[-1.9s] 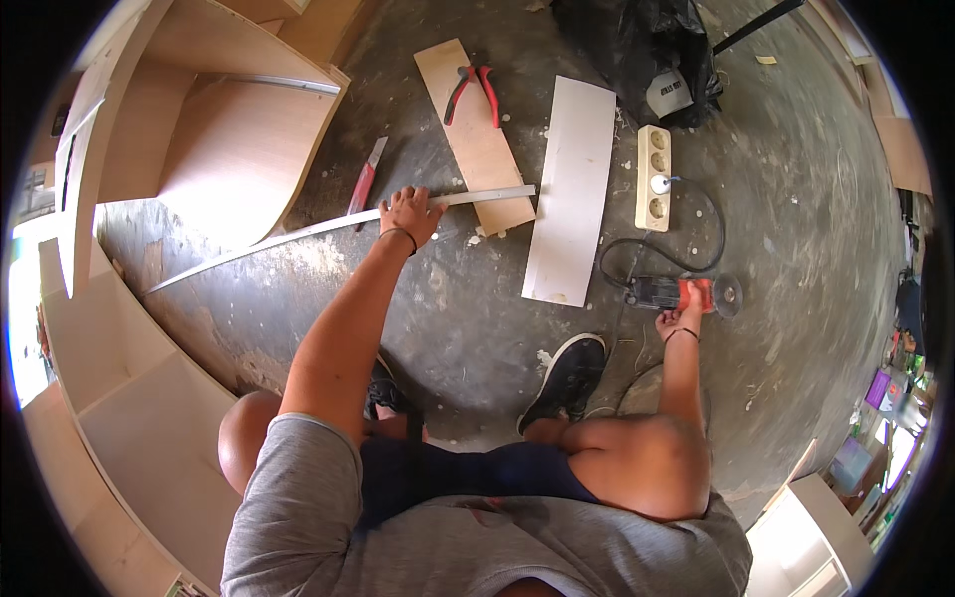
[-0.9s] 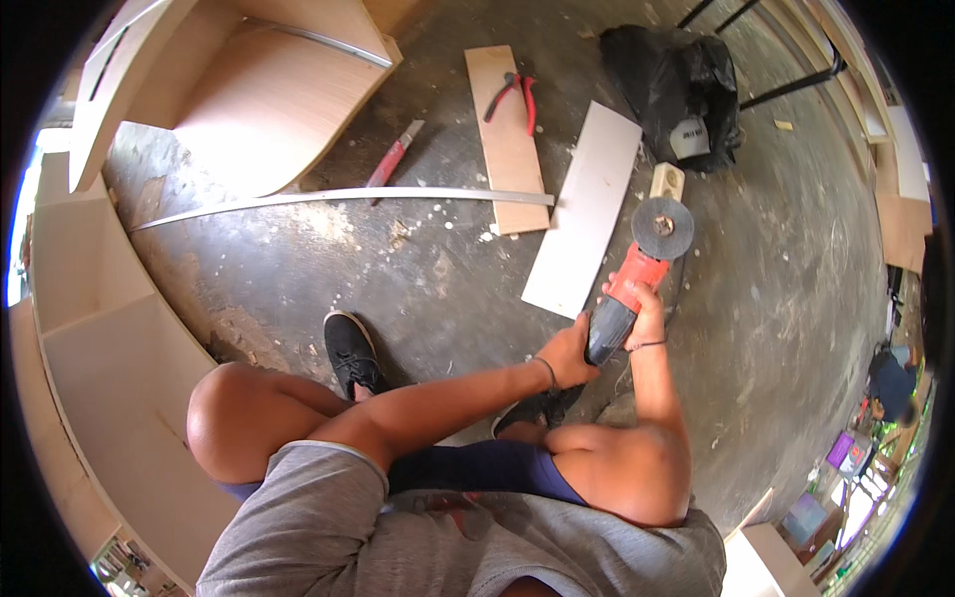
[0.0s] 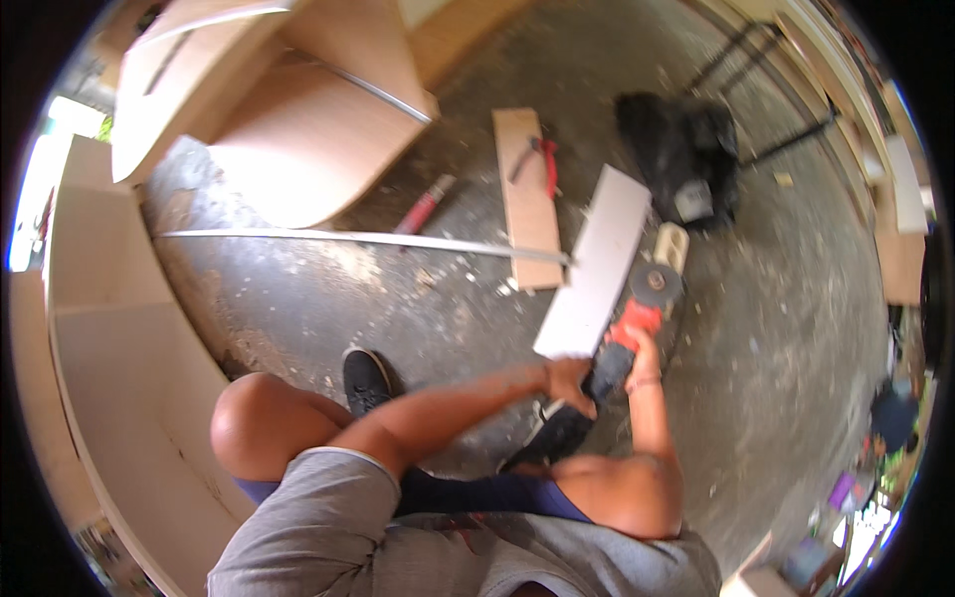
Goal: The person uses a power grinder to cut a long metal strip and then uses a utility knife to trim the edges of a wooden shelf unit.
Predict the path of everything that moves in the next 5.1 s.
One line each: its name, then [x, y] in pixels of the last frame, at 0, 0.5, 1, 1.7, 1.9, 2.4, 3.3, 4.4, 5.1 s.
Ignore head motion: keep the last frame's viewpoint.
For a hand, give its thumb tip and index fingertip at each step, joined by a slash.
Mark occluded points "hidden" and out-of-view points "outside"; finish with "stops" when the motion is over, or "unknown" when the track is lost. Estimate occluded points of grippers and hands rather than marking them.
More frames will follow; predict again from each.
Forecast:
red and black angle grinder: [633, 328] [619, 321] [606, 306] [604, 303] [603, 302] [602, 302] [637, 327] [595, 327] [595, 325]
left hand: [587, 417]/[587, 373] [503, 259]/[496, 244] [506, 258]/[498, 249] [506, 259]/[499, 251] [507, 260]/[498, 251] [506, 259]/[498, 250] [507, 267]/[497, 261] stops
right hand: [628, 327]/[620, 325] [605, 317]/[614, 300] [589, 307]/[602, 293] [587, 303]/[601, 293] [587, 303]/[601, 293] [586, 302]/[599, 293] [619, 327]/[630, 311] [578, 325]/[594, 314] [578, 325]/[595, 315]

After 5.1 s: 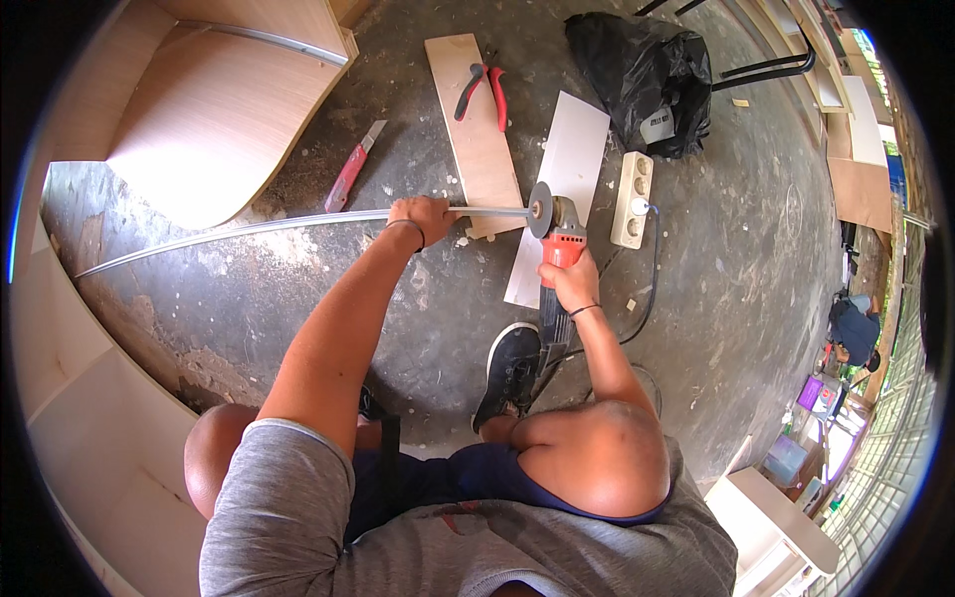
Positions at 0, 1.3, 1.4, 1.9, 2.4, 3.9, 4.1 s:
red and black angle grinder: [560, 263] [563, 260] [563, 260] [562, 261] [561, 259] [606, 236] [602, 224]
left hand: [460, 213]/[440, 215] [460, 212]/[443, 211] [459, 213]/[442, 212] [459, 212]/[444, 211] [461, 212]/[443, 212] [407, 225]/[400, 211] [422, 228]/[419, 215]
right hand: [542, 266]/[557, 251] [547, 263]/[563, 246] [547, 265]/[564, 247] [546, 263]/[564, 249] [544, 263]/[561, 247] [600, 255]/[596, 222] [597, 243]/[589, 206]

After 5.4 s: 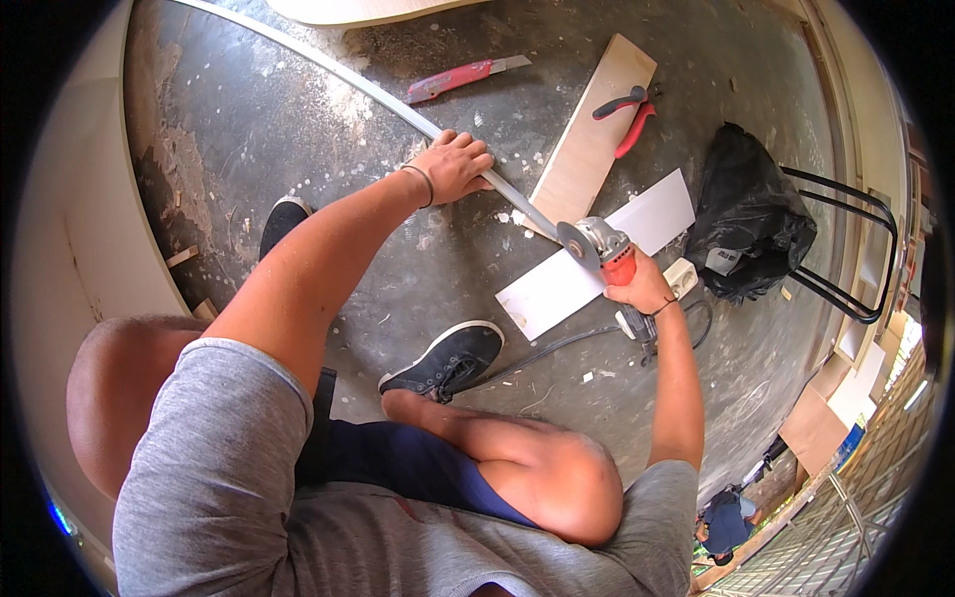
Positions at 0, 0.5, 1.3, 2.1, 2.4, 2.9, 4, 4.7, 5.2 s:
red and black angle grinder: [621, 275] [619, 272] [619, 270] [629, 280] [631, 315] [615, 344] [618, 374] [600, 388] [609, 387]
left hand: [486, 186]/[480, 168] [487, 185]/[483, 167] [490, 185]/[482, 169] [488, 186]/[483, 167] [478, 181]/[478, 160] [554, 344]/[538, 336] [554, 389]/[540, 376] [532, 418]/[542, 409] [510, 372]/[527, 360]
right hand: [607, 292]/[614, 250] [607, 288]/[611, 245] [606, 287]/[611, 243] [612, 297]/[623, 255] [617, 320]/[625, 295] [622, 346]/[618, 324] [642, 382]/[633, 360] [619, 394]/[608, 373] [574, 383]/[590, 391]

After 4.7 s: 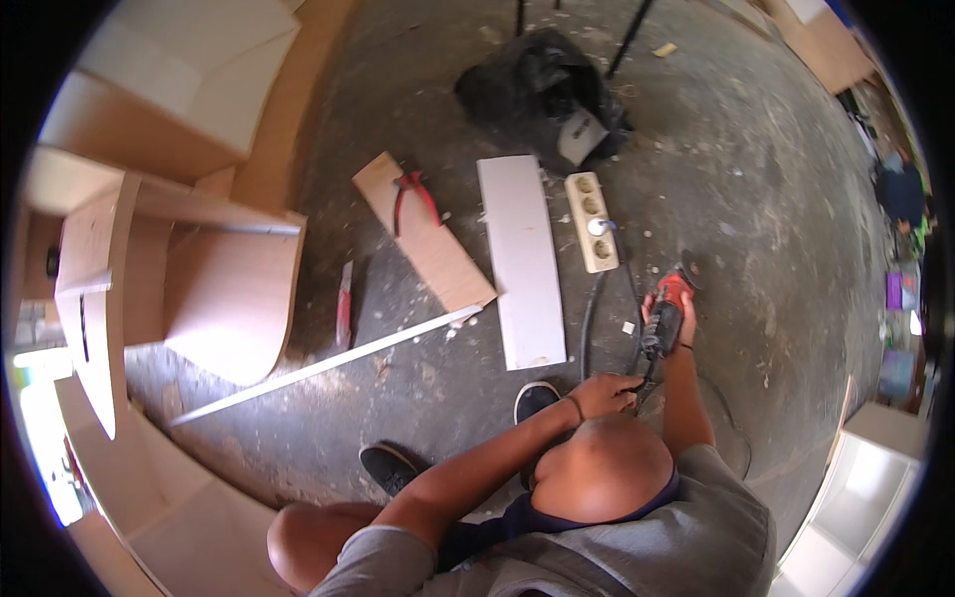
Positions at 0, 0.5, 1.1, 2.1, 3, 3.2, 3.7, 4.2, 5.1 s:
long metal strip: [331, 363] [331, 363] [288, 385] [184, 396] [77, 188] [62, 216] [63, 211] [74, 195] [70, 225]
left hand: [629, 398]/[637, 381] [588, 388]/[592, 366] [393, 349]/[395, 338] [454, 357]/[455, 325] [85, 329]/[80, 326] [100, 321]/[104, 317] [101, 316]/[105, 314] [101, 320]/[103, 317] [102, 324]/[102, 320]
right hand: [685, 290]/[662, 289] [656, 326]/[678, 311] [673, 319]/[693, 307] [513, 334]/[490, 294] [325, 12]/outside [182, 53]/[203, 29] [128, 111]/[136, 97] [135, 110]/[136, 90] [107, 152]/[116, 144]

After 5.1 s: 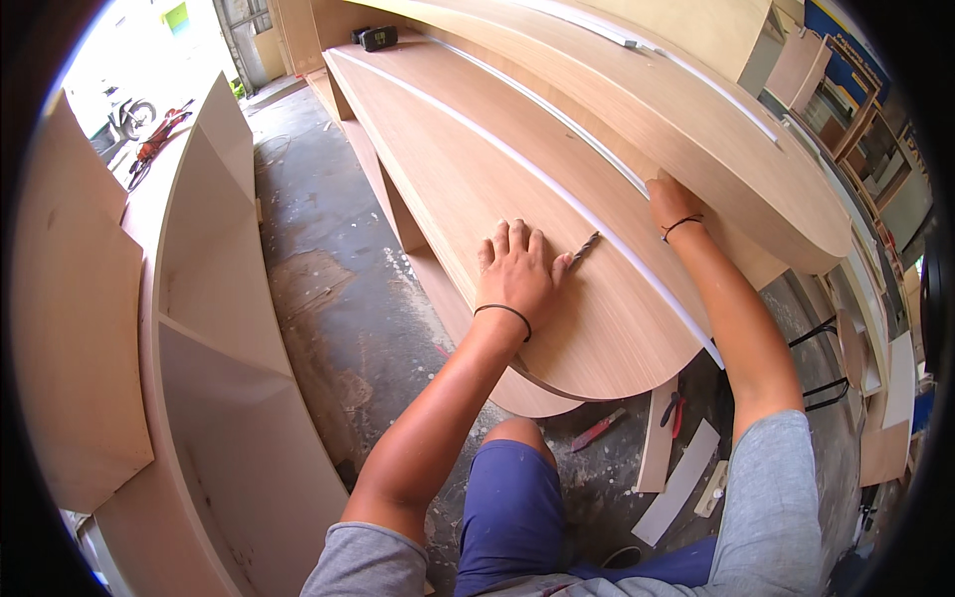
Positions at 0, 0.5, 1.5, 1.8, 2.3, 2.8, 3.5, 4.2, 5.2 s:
long metal strip: [549, 109] [552, 116] [685, 225] [684, 228] [680, 222] stops
left hand: [563, 257]/[532, 233] [555, 260]/[525, 234] [706, 292]/[704, 277] [702, 296]/[702, 286] [702, 299]/[701, 286] [707, 309]/[697, 286] [705, 315]/[698, 284] [707, 312]/[701, 285] [711, 318]/[721, 298]
right hand: [660, 176]/[659, 178] [650, 206]/[646, 198] [727, 331]/[725, 305] [729, 332]/[725, 311] [732, 335]/[729, 320] [736, 339]/[732, 332] [725, 325]/[723, 309] [810, 299]/[812, 281] [666, 438]/[662, 426]

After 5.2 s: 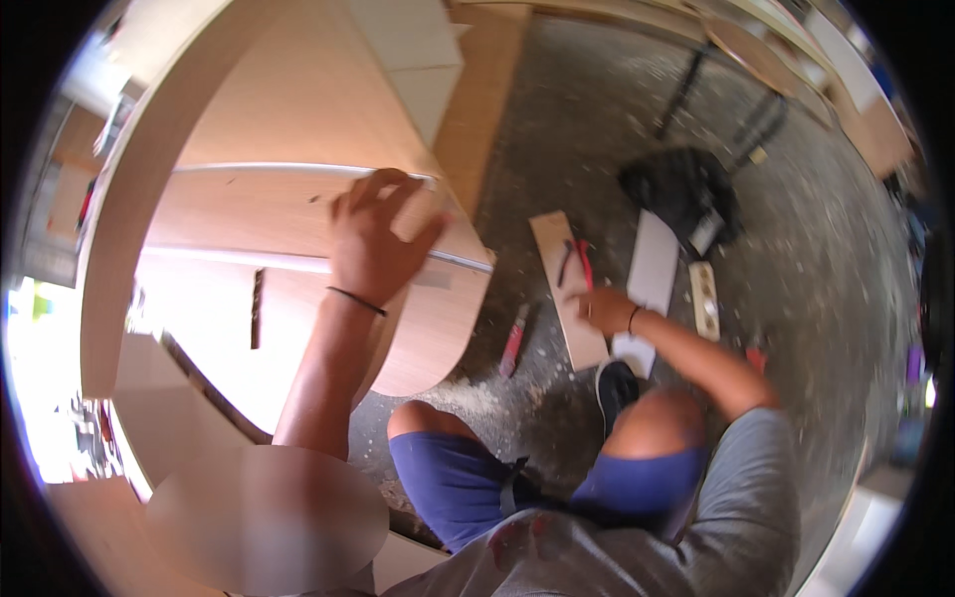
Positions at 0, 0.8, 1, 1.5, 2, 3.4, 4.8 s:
red utility knife: [513, 342] [533, 348] [531, 327] [537, 137] [476, 148] [472, 164] [472, 171]
left hand: [438, 214]/[425, 184] [434, 239]/[445, 204] [439, 245]/[452, 203] [461, 252]/[455, 213] [468, 250]/[460, 210] [455, 268]/[461, 216] [447, 271]/[457, 221]
right hand: [581, 315]/[571, 303] [522, 353]/[527, 340] [530, 333]/[531, 317] [542, 148]/[523, 132] [488, 145]/[476, 138] [489, 157]/[470, 151] [475, 176]/[464, 169]

